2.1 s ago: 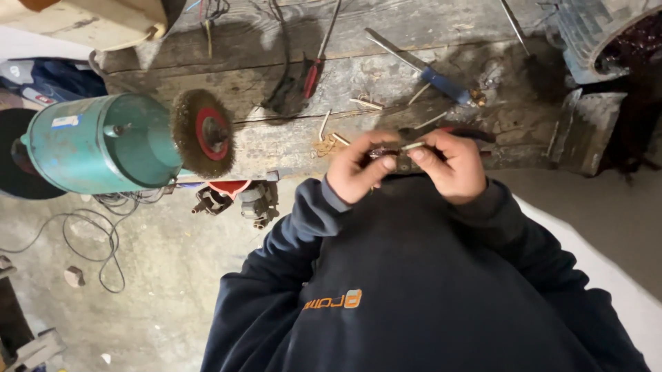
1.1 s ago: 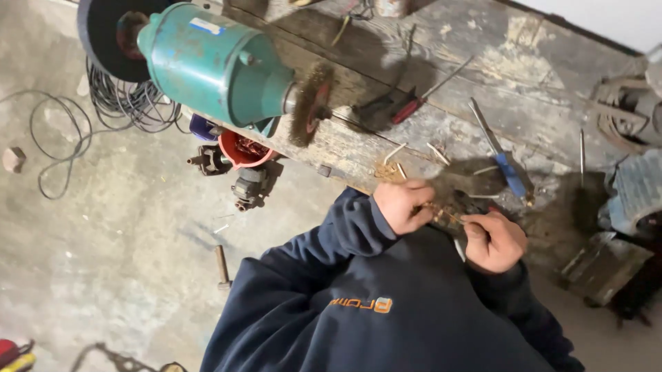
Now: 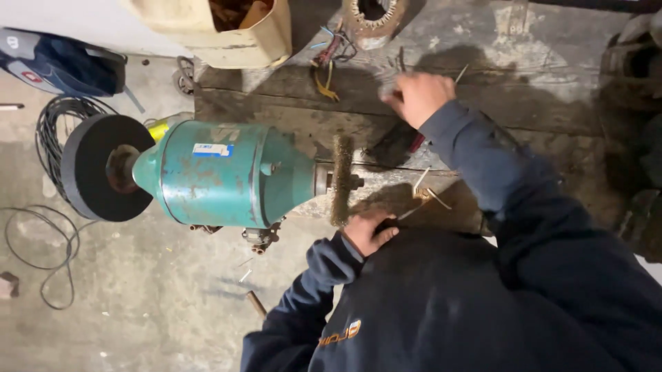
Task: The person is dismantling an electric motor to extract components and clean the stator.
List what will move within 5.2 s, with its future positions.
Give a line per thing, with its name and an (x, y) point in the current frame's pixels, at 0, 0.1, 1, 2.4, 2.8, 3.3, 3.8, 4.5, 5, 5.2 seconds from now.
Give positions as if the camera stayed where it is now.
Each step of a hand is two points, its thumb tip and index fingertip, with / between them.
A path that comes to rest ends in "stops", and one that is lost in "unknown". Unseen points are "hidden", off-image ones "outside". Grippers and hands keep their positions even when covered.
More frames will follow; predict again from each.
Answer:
blue-handled file: (531, 144) (531, 144) (531, 144) (531, 144) (531, 144) (531, 144) (518, 120) (471, 128) (464, 126) (464, 126)
small bundle of copper wire: (387, 222) hidden hidden (476, 209) (481, 177) hidden hidden hidden hidden hidden
yellowish wire scrap: (568, 175) (568, 175) (568, 175) (568, 175) hidden hidden hidden hidden (628, 172) outside
left hand: (397, 231)/(394, 217) (402, 229)/(400, 214) (401, 245)/(402, 229) (471, 210)/(480, 196) (481, 182)/(491, 167) (525, 181)/(534, 159) (523, 156)/(543, 140) (489, 177)/(495, 159) (499, 197)/(507, 186) (494, 200)/(500, 189)
right hand: (382, 92)/(397, 90) (391, 107)/(411, 101) (317, 33)/(333, 41) (496, 213)/(499, 204) (565, 139)/(603, 128) (569, 140)/(572, 135) (589, 187)/(599, 180) (568, 169)/(578, 151) (638, 175)/(646, 170) outside

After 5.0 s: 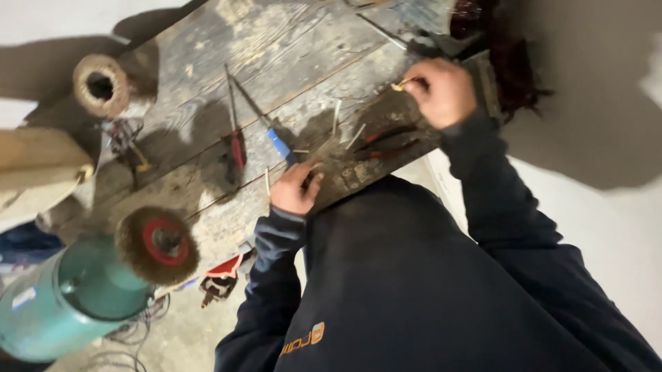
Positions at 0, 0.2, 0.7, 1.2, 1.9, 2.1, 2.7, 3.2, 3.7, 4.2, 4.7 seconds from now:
small bundle of copper wire: hidden hidden hidden hidden (361, 165) (341, 177) (314, 188) (294, 197) (303, 198) (314, 200) (325, 202)
yellowish wire scrap: (400, 86) (500, 50) (508, 67) (512, 64) (360, 163) hidden hidden hidden hidden hidden hidden
left hand: (319, 175)/(319, 162) (322, 177)/(321, 165) (355, 165)/(356, 149) (345, 173)/(345, 159) (364, 170)/(369, 165) (337, 171)/(349, 175) (295, 174)/(312, 177) (275, 189)/(297, 181) (239, 182)/(244, 175) (235, 159)/(225, 153) (328, 202)/(326, 182)
right hand: (411, 83)/(412, 75) (508, 57)/(510, 51) (525, 65)/(524, 58) (524, 63)/(520, 54) (367, 159)/(366, 152) (347, 175)/(344, 169) (295, 234)/(282, 199) (298, 200)/(279, 178) (312, 195)/(306, 173) (354, 160)/(349, 131) (323, 227)/(302, 182)

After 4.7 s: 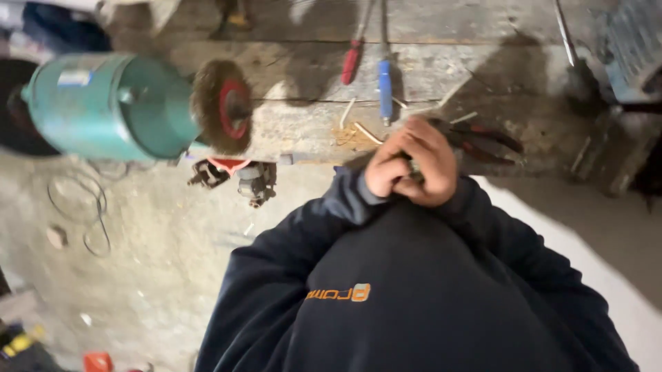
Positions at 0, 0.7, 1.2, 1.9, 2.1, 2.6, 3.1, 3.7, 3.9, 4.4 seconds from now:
left hand: (408, 168)/(420, 150) (349, 181)/(355, 175) (207, 180)/(213, 181) (227, 168)/(230, 165) (293, 196)/(293, 192) (270, 209)/(269, 206) (356, 278)/(358, 277) (345, 322)/(345, 319) (362, 300)/(362, 298) (366, 342)/(364, 324)
right hand: (397, 189)/(409, 137) (331, 218)/(318, 189) (302, 224)/(290, 209) (293, 222)/(298, 205) (300, 221)/(307, 204) (347, 203)/(341, 191) (320, 245)/(311, 234) (287, 278)/(283, 271) (297, 220)/(295, 212) (361, 227)/(363, 223)

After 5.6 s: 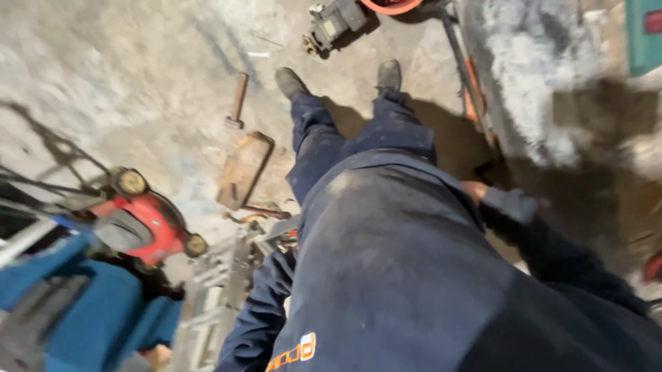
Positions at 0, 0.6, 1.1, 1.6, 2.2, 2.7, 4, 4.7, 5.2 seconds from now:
grey electric pump motor: (337, 23) (337, 23) (337, 23) (337, 23) (337, 23) (337, 23) (338, 51) (338, 46) (329, 46)
left hand: (319, 233)/(315, 226) (261, 218)/(256, 210) (264, 215)/(259, 207) (200, 190)/(211, 178) (169, 87)/(171, 81) (241, 107)/(242, 100) (254, 132)/(258, 123) (252, 135)/(257, 126) (252, 137)/(256, 131)
right hand: (463, 211)/(461, 206) (426, 220)/(425, 215) (398, 169)/(395, 163) (178, 325)/(168, 300) (164, 235)/(173, 219) (309, 139)/(314, 131) (316, 73)/(330, 54) (310, 83)/(316, 66) (302, 79)/(315, 62)

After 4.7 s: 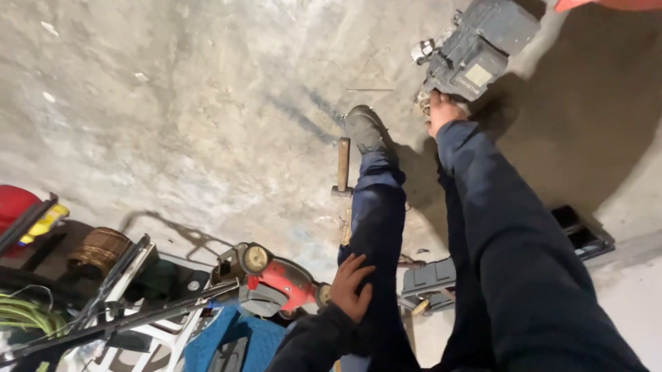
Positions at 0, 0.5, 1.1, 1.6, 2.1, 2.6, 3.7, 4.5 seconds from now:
grey electric pump motor: (478, 50) (467, 65) (463, 74) (474, 196) outside outside hidden hidden
left hand: (367, 287)/(370, 267) (369, 299)/(372, 280) (375, 295)/(379, 277) (393, 283)/(391, 268) outside outside unknown
right hand: (428, 124)/(434, 92) (417, 131)/(435, 94) (407, 150)/(424, 124) (430, 242)/(445, 216) outside outside unknown

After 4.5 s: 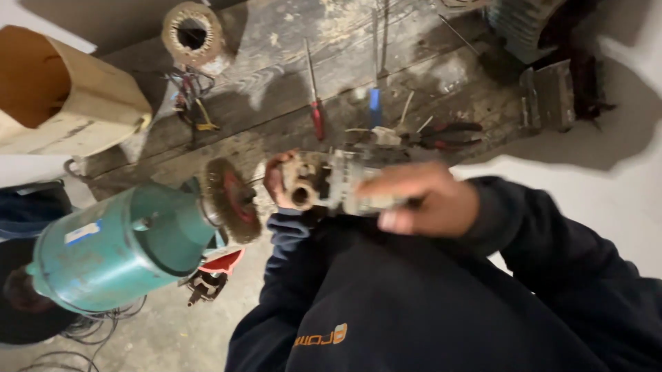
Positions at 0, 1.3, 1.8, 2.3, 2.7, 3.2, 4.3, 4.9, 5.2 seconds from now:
grey electric pump motor: (357, 184) (377, 185) (356, 178) (353, 163) (339, 162) (343, 168) (358, 177) (347, 178) (348, 176)
left hand: (274, 172)/(285, 159) (324, 189)/(290, 168) (312, 139)/(278, 119) (355, 170)/(337, 143) (392, 175)/(390, 158) (386, 177)/(385, 157) (386, 238)/(344, 218) (369, 238)/(339, 217) (369, 239)/(339, 220)
right hand: (383, 205)/(361, 173) (427, 179)/(408, 152) (415, 199)/(403, 166) (410, 192)/(400, 171) (404, 181)/(402, 168) (393, 184)/(397, 185) (421, 190)/(406, 173) (383, 223)/(397, 178) (386, 232)/(397, 186)

